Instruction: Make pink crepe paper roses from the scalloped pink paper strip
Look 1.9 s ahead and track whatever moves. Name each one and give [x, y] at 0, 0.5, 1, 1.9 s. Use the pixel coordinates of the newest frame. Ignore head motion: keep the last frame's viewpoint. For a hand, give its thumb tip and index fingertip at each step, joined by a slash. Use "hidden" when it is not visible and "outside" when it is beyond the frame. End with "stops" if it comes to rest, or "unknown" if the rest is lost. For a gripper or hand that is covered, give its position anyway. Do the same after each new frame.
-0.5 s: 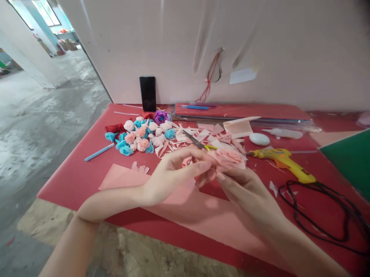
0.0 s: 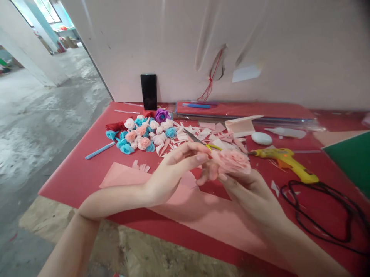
pink crepe paper rose: [232, 162] [230, 163] [233, 166] [226, 209]
left hand: [208, 154]/[211, 158] [206, 159]/[214, 172] [210, 166]/[225, 181] [223, 193]/[222, 201]
right hand: [209, 175]/[200, 181] [211, 173]/[200, 176] [214, 168]/[217, 186] [220, 178]/[212, 183]

